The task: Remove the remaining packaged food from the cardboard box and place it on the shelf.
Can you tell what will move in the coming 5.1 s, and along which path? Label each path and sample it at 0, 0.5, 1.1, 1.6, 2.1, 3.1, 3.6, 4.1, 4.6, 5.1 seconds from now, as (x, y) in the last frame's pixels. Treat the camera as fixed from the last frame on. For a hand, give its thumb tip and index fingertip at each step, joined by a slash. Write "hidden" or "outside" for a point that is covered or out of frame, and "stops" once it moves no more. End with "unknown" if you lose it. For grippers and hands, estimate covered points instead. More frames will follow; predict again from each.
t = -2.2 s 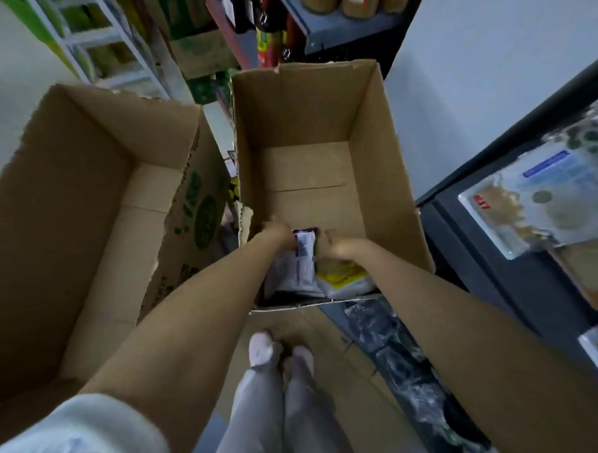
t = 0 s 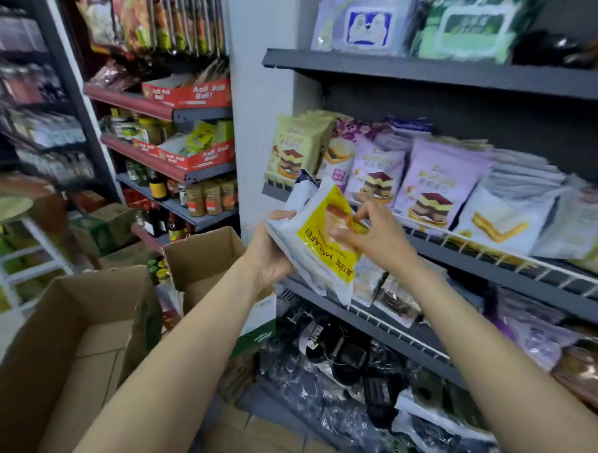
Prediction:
yellow and white cake packet: (327, 238) outside hidden outside outside hidden hidden hidden hidden hidden
white blueberry toast packet: (292, 224) outside outside outside outside outside outside outside outside outside
left hand: (291, 217)/(310, 209) outside outside outside outside outside outside outside outside outside
right hand: (329, 226)/(352, 222) outside outside outside outside outside outside outside outside outside

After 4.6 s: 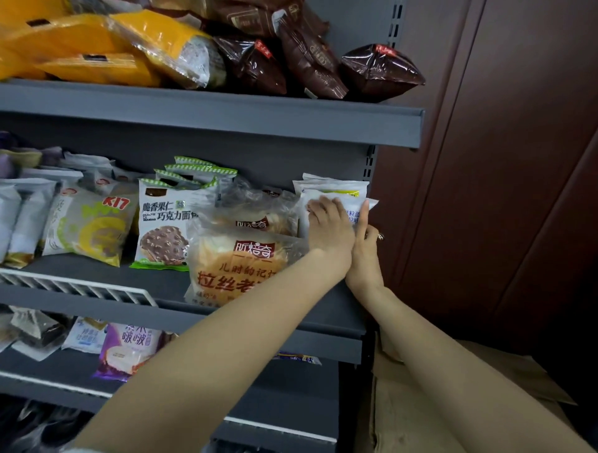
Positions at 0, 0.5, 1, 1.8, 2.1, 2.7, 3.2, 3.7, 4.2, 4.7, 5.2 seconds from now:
clear bag of round bread: (241, 266) (241, 266) (241, 266) (243, 273) (227, 267) (228, 264) (247, 270) (232, 265) (232, 265) (212, 267) (205, 261)
white and green chocolate bread packet: (170, 226) (170, 226) (170, 226) (170, 226) (170, 226) (170, 226) (170, 226) (170, 226) (170, 226) (176, 227) (182, 215)
left hand: (338, 226)/(329, 196) (327, 226)/(303, 210) (330, 177)/(320, 180) (243, 268)/(241, 238) (206, 272)/(218, 224) (223, 193)/(228, 192) (269, 209)/(261, 199) (217, 191)/(227, 201) (198, 287)/(204, 226) (146, 261)/(145, 186) (161, 212)/(161, 170)
right hand: (344, 242)/(364, 202) (324, 246)/(381, 199) (312, 237)/(340, 174) (272, 220)/(268, 203) (217, 251)/(261, 218) (243, 227)/(264, 216) (251, 220)/(247, 225) (258, 206)/(262, 211) (251, 284)/(239, 226) (161, 217)/(177, 189) (187, 211)/(192, 180)

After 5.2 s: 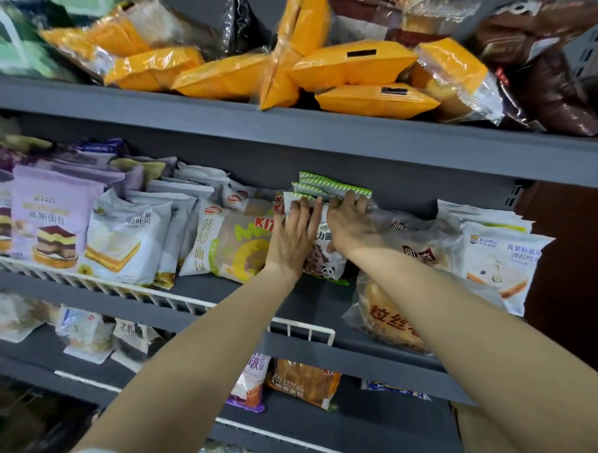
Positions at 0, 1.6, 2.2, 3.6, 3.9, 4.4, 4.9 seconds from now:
K17 pineapple bread packet: (232, 243) (232, 243) (238, 247) (243, 237) (230, 233) (236, 235) (236, 235)
white and yellow sandwich toast packet: (124, 240) (124, 240) (124, 240) (124, 240) (133, 245) (132, 245) (159, 230)
left hand: (308, 237)/(318, 193) (319, 175)/(320, 174) (211, 262)/(235, 208) (227, 181)/(233, 181) (169, 176)/(185, 174) (107, 267)/(130, 196) (132, 219)/(145, 206)
right hand: (335, 237)/(337, 203) (324, 249)/(339, 205) (221, 258)/(246, 198) (224, 252)/(250, 204) (197, 222)/(209, 185) (113, 267)/(145, 191) (168, 253)/(172, 202)

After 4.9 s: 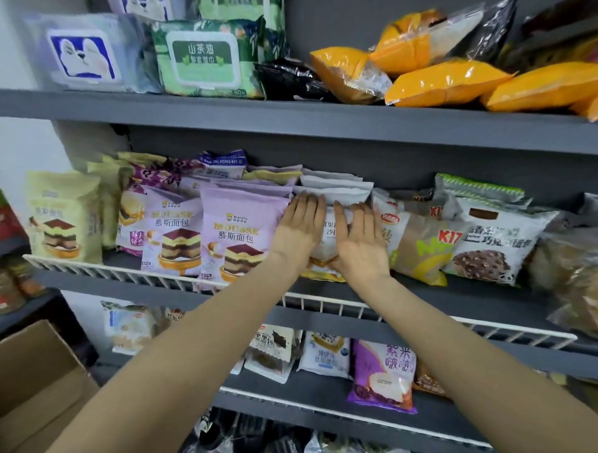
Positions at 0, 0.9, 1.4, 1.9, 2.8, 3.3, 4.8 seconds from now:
white and yellow sandwich toast packet: (327, 241) (320, 243) (320, 251) (321, 246) (334, 247) stops
left hand: (305, 232)/(308, 217) (322, 173)/(327, 167) (326, 170)/(322, 176) (304, 166)/(301, 171) (225, 254)/(231, 184) (239, 176)/(245, 178) (152, 205)/(170, 195)
right hand: (341, 264)/(344, 212) (338, 212)/(356, 168) (357, 175)/(355, 180) (341, 162)/(338, 172) (251, 270)/(264, 204) (242, 243)/(259, 172) (160, 232)/(164, 175)

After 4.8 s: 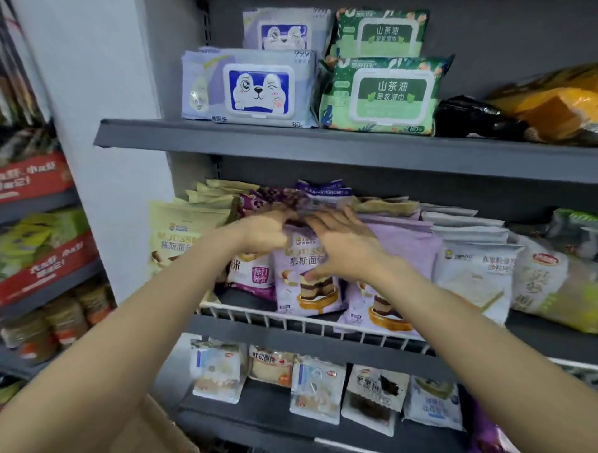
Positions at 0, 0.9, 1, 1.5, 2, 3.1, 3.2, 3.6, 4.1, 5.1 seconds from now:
purple mousse bread packet: (308, 271) (314, 257) (314, 254) (318, 257) (316, 256) (326, 255) stops
purple and white rice bread packet: (254, 266) (254, 266) (254, 266) (254, 266) (256, 249) (255, 244) (253, 243) (258, 241) stops
pale yellow mousse bread packet: (182, 241) (182, 241) (182, 241) (182, 241) (182, 241) (188, 252) (190, 251) (186, 253) (194, 253) (184, 255)
left hand: (289, 241)/(298, 229) (312, 240)/(314, 202) (304, 209)/(315, 191) (324, 201)/(320, 185) (246, 265)/(263, 212) (227, 254)/(240, 195) (235, 245)/(240, 199) (183, 281)/(175, 202) (194, 280)/(185, 205) (179, 243)/(188, 206)
right hand: (305, 271)/(303, 210) (326, 286)/(340, 246) (326, 291)/(341, 245) (324, 236)/(323, 201) (309, 261)/(305, 202) (250, 265)/(262, 204) (253, 263)/(262, 205) (205, 249)/(212, 197) (199, 266)/(203, 206) (189, 257)/(206, 190)

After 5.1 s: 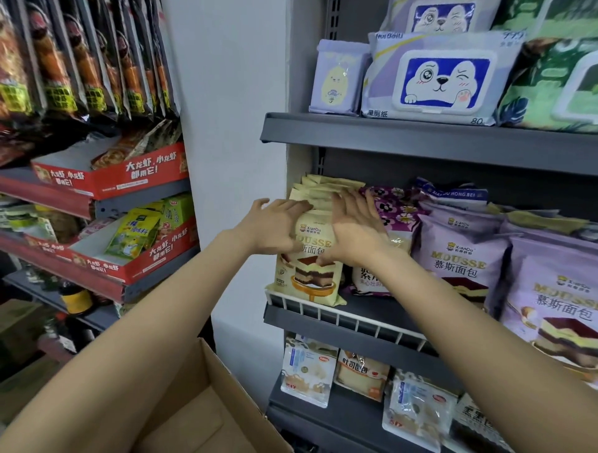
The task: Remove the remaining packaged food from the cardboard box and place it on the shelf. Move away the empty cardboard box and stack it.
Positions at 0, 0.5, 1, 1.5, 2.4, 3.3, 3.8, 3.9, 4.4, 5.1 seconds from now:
white and green cardboard box: (206, 411) (206, 411) (206, 411) (206, 411) (206, 411) hidden hidden hidden hidden outside
left hand: (305, 243)/(309, 204) (306, 260)/(306, 188) (217, 315)/(214, 308) outside unknown
right hand: (314, 259)/(333, 189) (314, 265)/(334, 196) (250, 330)/(241, 314) outside unknown

